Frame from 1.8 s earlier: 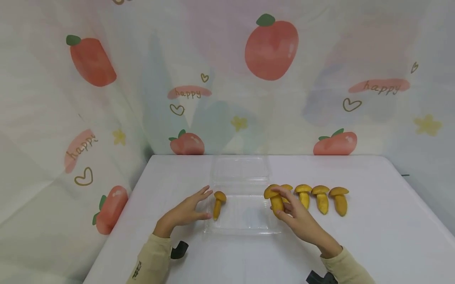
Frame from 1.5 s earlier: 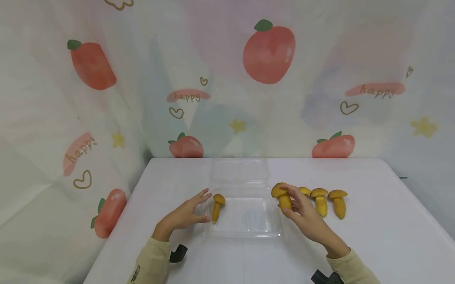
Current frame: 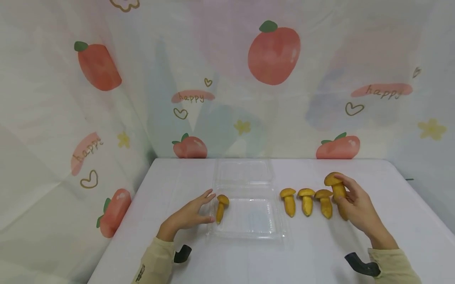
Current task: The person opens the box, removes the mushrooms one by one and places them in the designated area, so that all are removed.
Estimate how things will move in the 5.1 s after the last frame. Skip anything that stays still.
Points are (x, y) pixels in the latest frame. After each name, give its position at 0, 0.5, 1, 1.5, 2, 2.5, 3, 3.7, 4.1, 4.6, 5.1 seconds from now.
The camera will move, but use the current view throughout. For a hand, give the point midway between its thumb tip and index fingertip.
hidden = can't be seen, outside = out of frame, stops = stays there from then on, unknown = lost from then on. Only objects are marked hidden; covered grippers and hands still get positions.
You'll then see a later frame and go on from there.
yellow mushroom with brownish cap: (338, 187) (355, 189) (368, 197) (367, 203) stops
right hand: (343, 184) (361, 185) (373, 192) (375, 199) (375, 199) (374, 197) (378, 198) (366, 186) (348, 184) (316, 187) (283, 192)

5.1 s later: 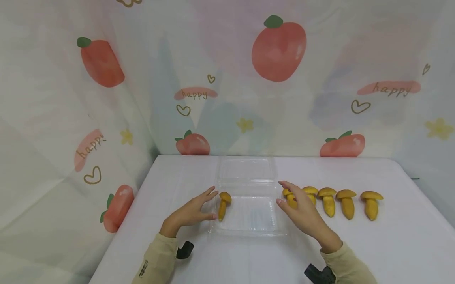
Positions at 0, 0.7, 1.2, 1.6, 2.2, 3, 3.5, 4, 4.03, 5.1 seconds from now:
yellow mushroom with brownish cap: (223, 205) (223, 205) (223, 205) (223, 205) (222, 206) (227, 203) (231, 200) (238, 198) (238, 198) (263, 201)
right hand: (285, 191) (249, 202) (240, 205) (232, 203) (230, 202) (232, 198) (236, 197) (244, 195) (244, 195) (269, 197)

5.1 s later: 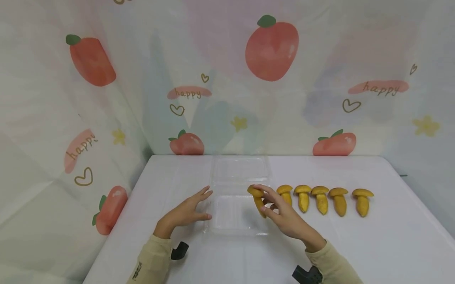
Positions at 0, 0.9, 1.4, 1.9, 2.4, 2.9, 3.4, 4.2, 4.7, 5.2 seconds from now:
yellow mushroom with brownish cap: (258, 200) (276, 191) (291, 185) (310, 180) (327, 178) (345, 175) (353, 181) (366, 187) (377, 190) (385, 194)
right hand: (264, 196) (281, 188) (294, 182) (313, 177) (332, 175) (350, 172) (357, 177) (369, 182) (381, 186) (391, 188)

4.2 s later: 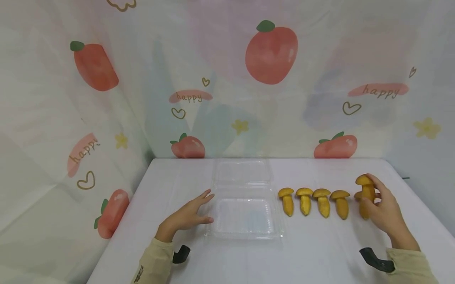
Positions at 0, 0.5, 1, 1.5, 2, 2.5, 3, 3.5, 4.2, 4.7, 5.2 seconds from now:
yellow mushroom with brownish cap: (368, 189) (379, 193) (387, 196) (389, 202) stops
right hand: (371, 184) (383, 188) (393, 190) (397, 195) (397, 200) (398, 201) (399, 200) (398, 198) (398, 190) (384, 186) (369, 185)

